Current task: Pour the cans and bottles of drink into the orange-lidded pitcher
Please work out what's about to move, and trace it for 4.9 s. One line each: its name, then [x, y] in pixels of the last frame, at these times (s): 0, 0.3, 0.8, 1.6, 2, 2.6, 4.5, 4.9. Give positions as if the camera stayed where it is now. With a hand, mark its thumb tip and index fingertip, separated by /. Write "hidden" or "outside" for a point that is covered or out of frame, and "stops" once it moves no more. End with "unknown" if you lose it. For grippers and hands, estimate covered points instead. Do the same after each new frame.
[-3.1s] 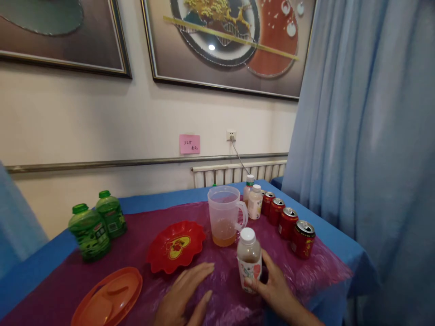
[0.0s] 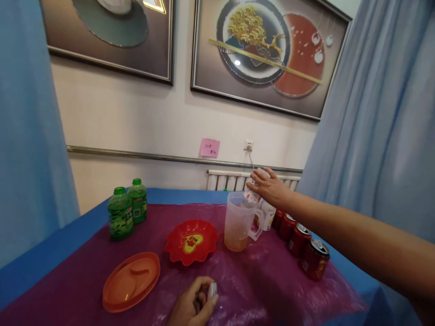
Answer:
clear bottle with pink fruit label: [254, 188] [247, 194] [249, 193] [247, 273] [246, 279] [244, 302] [92, 234] [92, 234]
white bottle cap: [212, 291] [211, 292] [212, 293] [235, 254] [243, 262] [244, 267] [88, 209] [88, 209]
clear bottle with white and yellow label: [268, 216] [268, 216] [268, 216] [268, 216] [268, 216] [268, 216] hidden [271, 260]
white bottle cap: [276, 196] [276, 196] [276, 196] [276, 196] [276, 196] [276, 196] hidden [281, 234]
left hand: [216, 295]/[216, 292] [216, 296]/[216, 293] [217, 299]/[218, 295] [238, 264]/[234, 244] [247, 272]/[245, 254] [242, 283]/[248, 256] unknown
right hand: [257, 188]/[248, 185] [247, 197]/[240, 195] [254, 194]/[245, 191] [248, 292]/[256, 259] [251, 295]/[261, 263] outside/[244, 281] unknown

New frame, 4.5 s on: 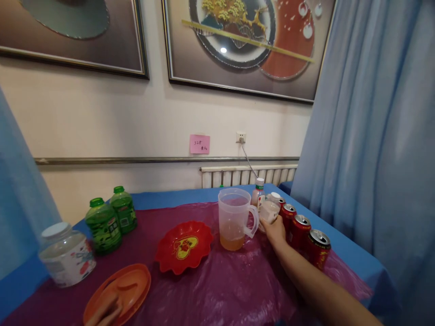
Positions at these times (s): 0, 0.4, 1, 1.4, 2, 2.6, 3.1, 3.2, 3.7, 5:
clear bottle with white and yellow label: hidden [267, 261] [263, 277] [262, 276] [260, 277] [281, 229] [263, 190] [262, 189] [253, 187] [267, 213]
white bottle cap: hidden [272, 234] [265, 247] [266, 246] [256, 229] [199, 299] [193, 307] [193, 306] [194, 305] [197, 298]

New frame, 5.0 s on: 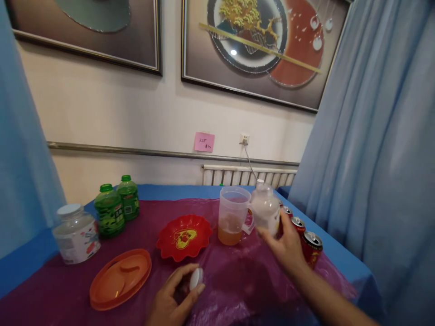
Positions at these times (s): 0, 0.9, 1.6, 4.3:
clear bottle with white and yellow label: [265, 211] [256, 264] [242, 270] [75, 253]
white bottle cap: [196, 279] [248, 252] [241, 252] [68, 219]
tea bottle with green neck band: [260, 196] [260, 196] [260, 196] [266, 248]
left hand: [202, 282]/[199, 269] [234, 271]/[240, 253] [238, 306]/[231, 241] [212, 286]/[215, 262]
right hand: [259, 228]/[268, 207] [241, 293]/[246, 257] [227, 304]/[229, 260] [262, 261]/[268, 244]

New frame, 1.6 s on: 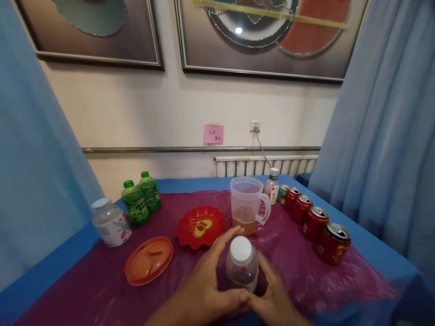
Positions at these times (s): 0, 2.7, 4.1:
clear bottle with white and yellow label: [242, 268] [93, 243] [93, 243]
white bottle cap: [241, 249] [81, 214] [81, 214]
tea bottle with green neck band: [272, 187] [279, 239] [275, 244]
left hand: [245, 297]/[238, 232] [222, 273]/[225, 251] [282, 223]/[288, 217]
right hand: [237, 291]/[239, 249] [274, 251]/[281, 234] [269, 257]/[273, 234]

